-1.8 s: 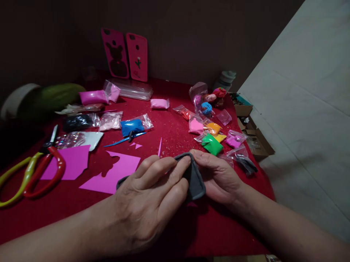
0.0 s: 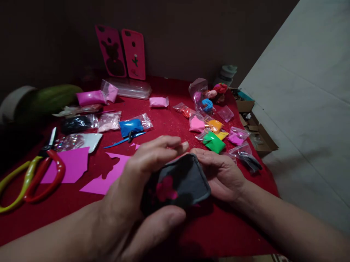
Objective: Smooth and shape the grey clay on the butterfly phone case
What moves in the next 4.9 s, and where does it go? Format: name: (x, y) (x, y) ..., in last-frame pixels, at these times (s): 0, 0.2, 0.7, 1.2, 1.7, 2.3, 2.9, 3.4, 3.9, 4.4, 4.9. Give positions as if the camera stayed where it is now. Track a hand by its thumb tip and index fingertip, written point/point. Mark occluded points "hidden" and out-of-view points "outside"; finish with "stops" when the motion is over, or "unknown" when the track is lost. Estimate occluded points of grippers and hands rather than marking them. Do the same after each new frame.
grey clay phone case with pink butterfly: (172, 186) (171, 184) (185, 186) (189, 186) (188, 185) (191, 184) (199, 189) (193, 190) (195, 192) (187, 194) (190, 194)
left hand: (171, 198)/(177, 158) (171, 195)/(178, 150) (176, 192)/(189, 169) (178, 195)/(191, 171) (180, 191)/(191, 163) (181, 190)/(192, 166) (180, 186)/(195, 170) (180, 188)/(193, 169) (179, 184)/(196, 168) (175, 182)/(193, 167) (178, 183)/(194, 167)
right hand: (195, 156)/(192, 159) (195, 156)/(197, 162) (195, 157)/(191, 157) (195, 156)/(193, 155) (195, 157)/(195, 159) (193, 153)/(186, 153) (194, 158)/(192, 160) (194, 156)/(186, 156) (194, 160)/(184, 157) (193, 157)/(190, 159) (192, 157)/(190, 159)

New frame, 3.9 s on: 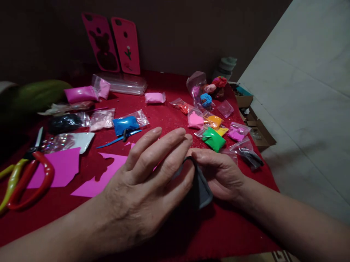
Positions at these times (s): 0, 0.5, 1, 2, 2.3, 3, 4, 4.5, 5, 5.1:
grey clay phone case with pink butterfly: (196, 194) (187, 196) (190, 197) (187, 196) (170, 196) (163, 200) (156, 205) stops
left hand: (177, 186)/(196, 168) (173, 183)/(192, 167) (176, 185)/(193, 166) (175, 181)/(192, 163) (165, 160)/(176, 153) (170, 164)/(170, 173) (174, 169)/(171, 180) stops
right hand: (193, 158)/(183, 156) (192, 156)/(189, 158) (191, 156)/(189, 157) (191, 152)/(190, 156) (192, 151)/(190, 159) (191, 146)/(193, 154) (186, 169)/(187, 161) (185, 165)/(187, 162) stops

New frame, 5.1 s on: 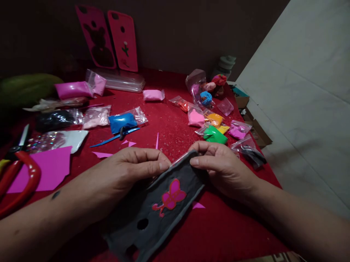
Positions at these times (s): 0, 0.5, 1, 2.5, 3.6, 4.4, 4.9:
grey clay phone case with pink butterfly: (159, 206) (159, 206) (162, 199) (165, 215) (167, 206) (163, 207) (171, 194)
left hand: (176, 166)/(172, 179) (175, 167)/(172, 177) (175, 161)/(170, 174) (198, 174)/(187, 169) (187, 168)/(202, 157) (184, 161)/(192, 161) (182, 159)/(187, 154)
right hand: (188, 165)/(189, 159) (187, 164)/(186, 160) (197, 148)/(195, 151) (194, 159)/(196, 162) (189, 161)/(191, 163) (192, 164)/(189, 164) (198, 157)/(196, 155)

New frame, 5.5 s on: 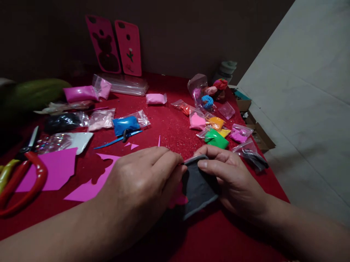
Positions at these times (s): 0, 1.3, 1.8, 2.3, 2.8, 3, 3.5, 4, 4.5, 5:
grey clay phone case with pink butterfly: (183, 193) (178, 186) (179, 188) (181, 188) (187, 190) (189, 189) (190, 189) (171, 186) (170, 189) (181, 167)
left hand: (180, 170)/(175, 175) (177, 161)/(178, 166) (174, 160)/(173, 168) (178, 161)/(173, 172) (182, 165)/(176, 170) (184, 167)/(177, 173) (186, 169)/(181, 170) (165, 144)/(160, 162) (172, 161)/(166, 170) (172, 147)/(172, 155)
right hand: (195, 164)/(195, 164) (202, 155)/(201, 155) (200, 158)/(201, 159) (200, 159)/(200, 158) (198, 161)/(197, 159) (198, 162)/(197, 161) (197, 164)/(196, 161) (202, 156)/(200, 154) (200, 153)/(200, 153) (214, 146)/(201, 137)

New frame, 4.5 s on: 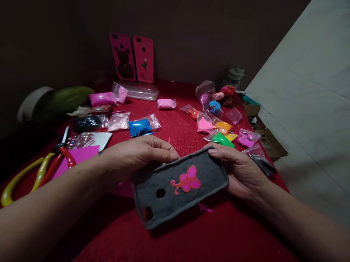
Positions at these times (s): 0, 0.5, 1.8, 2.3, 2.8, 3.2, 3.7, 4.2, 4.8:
grey clay phone case with pink butterfly: (180, 185) (190, 165) (188, 156) (188, 155) (187, 158) (186, 163) (185, 166) (179, 178) (178, 180)
left hand: (182, 159)/(177, 167) (183, 146)/(183, 154) (178, 144)/(173, 145) (177, 143)/(169, 151) (178, 136)/(172, 147) (180, 139)/(172, 149) (179, 138)/(177, 144) (177, 139)/(176, 138) (178, 140)/(176, 141)
right hand: (208, 154)/(208, 154) (222, 148)/(210, 139) (197, 141)/(192, 135) (202, 137)/(192, 131) (205, 137)/(196, 134) (201, 141)/(190, 138) (200, 143)/(183, 139) (191, 155)/(185, 152) (191, 158)/(183, 151)

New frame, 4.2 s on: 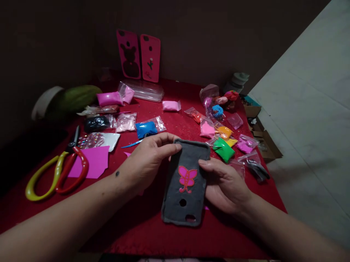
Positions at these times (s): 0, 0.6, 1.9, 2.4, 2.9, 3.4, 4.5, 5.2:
grey clay phone case with pink butterfly: (186, 182) (186, 185) (179, 197) (180, 196) (176, 200) (174, 203) (170, 201) (170, 206)
left hand: (184, 147)/(183, 145) (185, 148)/(183, 149) (195, 178)/(197, 176) (194, 174)/(198, 169) (190, 178)/(197, 171) unknown
right hand: (197, 162)/(193, 160) (198, 165)/(191, 159) (199, 158)/(197, 143) (194, 156)/(194, 139) (196, 161)/(192, 141) (195, 166)/(190, 144) (198, 159)/(195, 144) (199, 158)/(195, 148)

